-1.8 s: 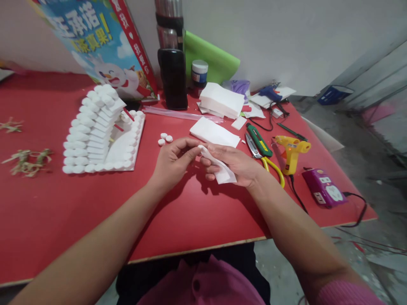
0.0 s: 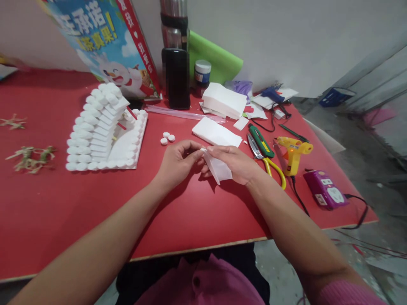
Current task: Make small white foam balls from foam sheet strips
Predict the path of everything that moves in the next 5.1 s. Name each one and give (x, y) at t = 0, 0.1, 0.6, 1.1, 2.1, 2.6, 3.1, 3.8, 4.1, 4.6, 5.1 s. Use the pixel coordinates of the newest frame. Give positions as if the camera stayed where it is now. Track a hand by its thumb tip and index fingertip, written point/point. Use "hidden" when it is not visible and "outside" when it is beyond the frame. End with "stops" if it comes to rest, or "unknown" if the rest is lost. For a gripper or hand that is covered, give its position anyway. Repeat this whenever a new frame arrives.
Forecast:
white foam sheet strip: (216, 165) (214, 165) (204, 152) (215, 167) (204, 151) (206, 151) (211, 155) (209, 154) (212, 153) (208, 156) (210, 153)
right hand: (202, 149)/(199, 153) (201, 155)/(197, 147) (203, 152)/(208, 155) (204, 147)/(198, 150) (199, 150)/(205, 154) (204, 151)/(208, 156) (208, 153)/(211, 156) (207, 152)/(212, 155) (205, 158)/(207, 147) (213, 155)/(201, 155) (204, 156)/(202, 151)

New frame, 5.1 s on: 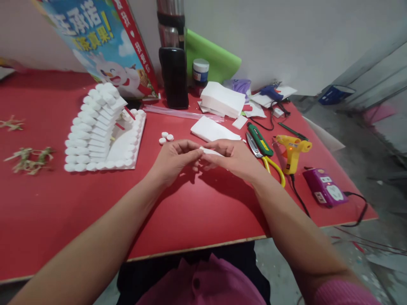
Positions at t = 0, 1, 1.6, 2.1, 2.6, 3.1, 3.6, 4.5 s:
white foam sheet strip: (209, 152) (206, 151) (207, 153) (203, 151) (213, 161) (207, 150) stops
left hand: (207, 151)/(202, 155) (208, 154)/(200, 152) (210, 156)/(207, 154) (207, 151)/(207, 152) (206, 151)/(206, 151) (207, 150)/(206, 148) (213, 158)/(204, 157) (209, 155)/(211, 155)
right hand: (202, 155)/(200, 150) (206, 153)/(209, 160) (207, 154)/(208, 159) (204, 150)/(207, 157) (202, 153)/(197, 151) (205, 150)/(209, 156) (208, 156)/(209, 162) (206, 154)/(208, 159)

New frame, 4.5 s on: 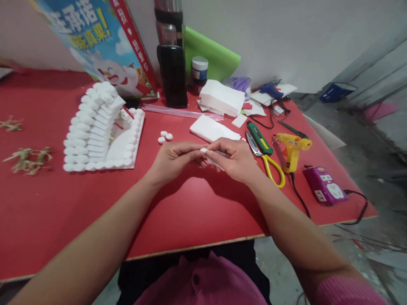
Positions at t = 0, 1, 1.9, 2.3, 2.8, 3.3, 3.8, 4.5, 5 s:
left hand: (207, 154)/(209, 155) (200, 148)/(202, 146) (200, 147)/(201, 149) (203, 149)/(203, 151) (209, 160)/(199, 158) (208, 159)/(198, 159) (206, 154)/(208, 153) (199, 147)/(203, 145) (201, 150)/(207, 147)
right hand: (204, 153)/(207, 158) (215, 130)/(201, 143) (201, 149)/(200, 150) (203, 151)/(207, 155) (206, 157)/(207, 163) (205, 156)/(206, 163) (203, 151)/(206, 155) (216, 128)/(199, 148) (208, 141)/(200, 147)

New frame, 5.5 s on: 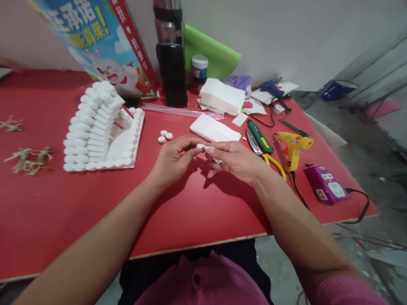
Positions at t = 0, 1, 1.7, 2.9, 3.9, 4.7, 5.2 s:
right hand: (204, 150)/(200, 154) (206, 150)/(200, 154) (208, 150)/(204, 158) (207, 142)/(200, 146) (208, 153)/(205, 157) (203, 146)/(202, 151) (206, 143)/(200, 149)

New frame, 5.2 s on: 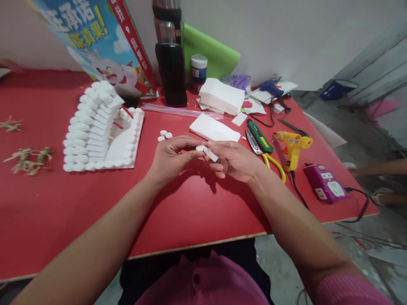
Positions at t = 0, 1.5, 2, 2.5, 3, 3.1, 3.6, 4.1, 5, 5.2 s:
left hand: (206, 152)/(205, 148) (208, 153)/(205, 149) (205, 148)/(201, 151) (203, 149)/(201, 153) (206, 151)/(201, 154) (205, 152)/(201, 156) (204, 154)/(199, 158) (202, 155)/(199, 157) (205, 153)/(200, 156) (205, 150)/(200, 153)
right hand: (206, 142)/(199, 149) (204, 149)/(203, 159) (203, 153)/(209, 159) (202, 156)/(206, 145) (207, 159)/(201, 146) (207, 156)/(203, 152) (214, 155)/(209, 152) (207, 157)/(206, 159) (206, 154)/(206, 155) (206, 151)/(208, 153)

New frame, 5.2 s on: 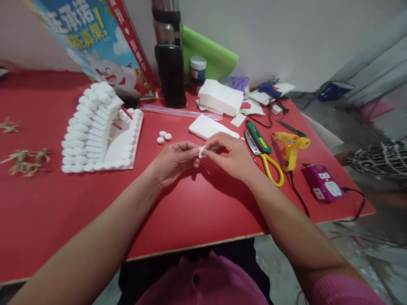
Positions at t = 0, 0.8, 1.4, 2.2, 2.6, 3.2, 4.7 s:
white foam sheet strip: (202, 152) (202, 149) (199, 146) (190, 155) (191, 153) (203, 146) (202, 149)
left hand: (204, 151)/(199, 154) (204, 148)/(200, 149) (204, 150)/(199, 145) (191, 158)/(200, 153) (193, 160)/(206, 158) (205, 151)/(208, 137) (205, 149)/(205, 146)
right hand: (205, 152)/(207, 154) (204, 146)/(209, 150) (204, 146)/(207, 150) (194, 164)/(193, 167) (196, 160)/(191, 155) (203, 149)/(200, 145) (208, 152)/(203, 151)

